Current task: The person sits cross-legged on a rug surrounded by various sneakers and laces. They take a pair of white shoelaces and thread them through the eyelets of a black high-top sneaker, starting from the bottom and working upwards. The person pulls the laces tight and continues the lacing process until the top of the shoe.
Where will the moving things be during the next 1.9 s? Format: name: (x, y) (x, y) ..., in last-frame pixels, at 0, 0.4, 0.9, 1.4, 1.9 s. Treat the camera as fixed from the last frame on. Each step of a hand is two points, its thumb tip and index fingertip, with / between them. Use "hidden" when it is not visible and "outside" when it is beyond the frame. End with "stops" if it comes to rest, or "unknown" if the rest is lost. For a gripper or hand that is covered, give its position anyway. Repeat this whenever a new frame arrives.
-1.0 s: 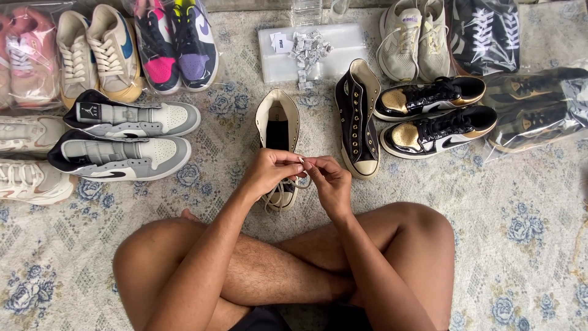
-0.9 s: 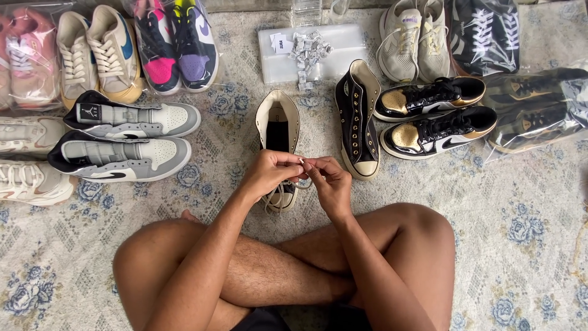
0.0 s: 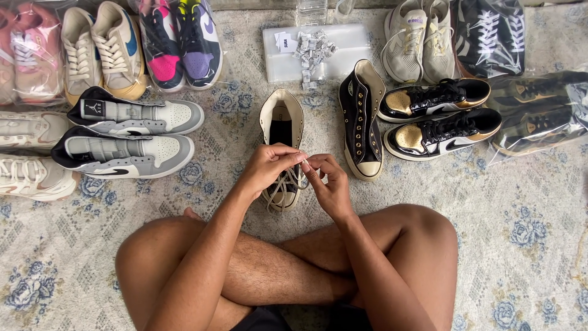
left hand: (303, 159)/(305, 155) (303, 159)/(304, 157) (304, 157)/(307, 154) (302, 161)/(302, 160) (291, 141)/(295, 149)

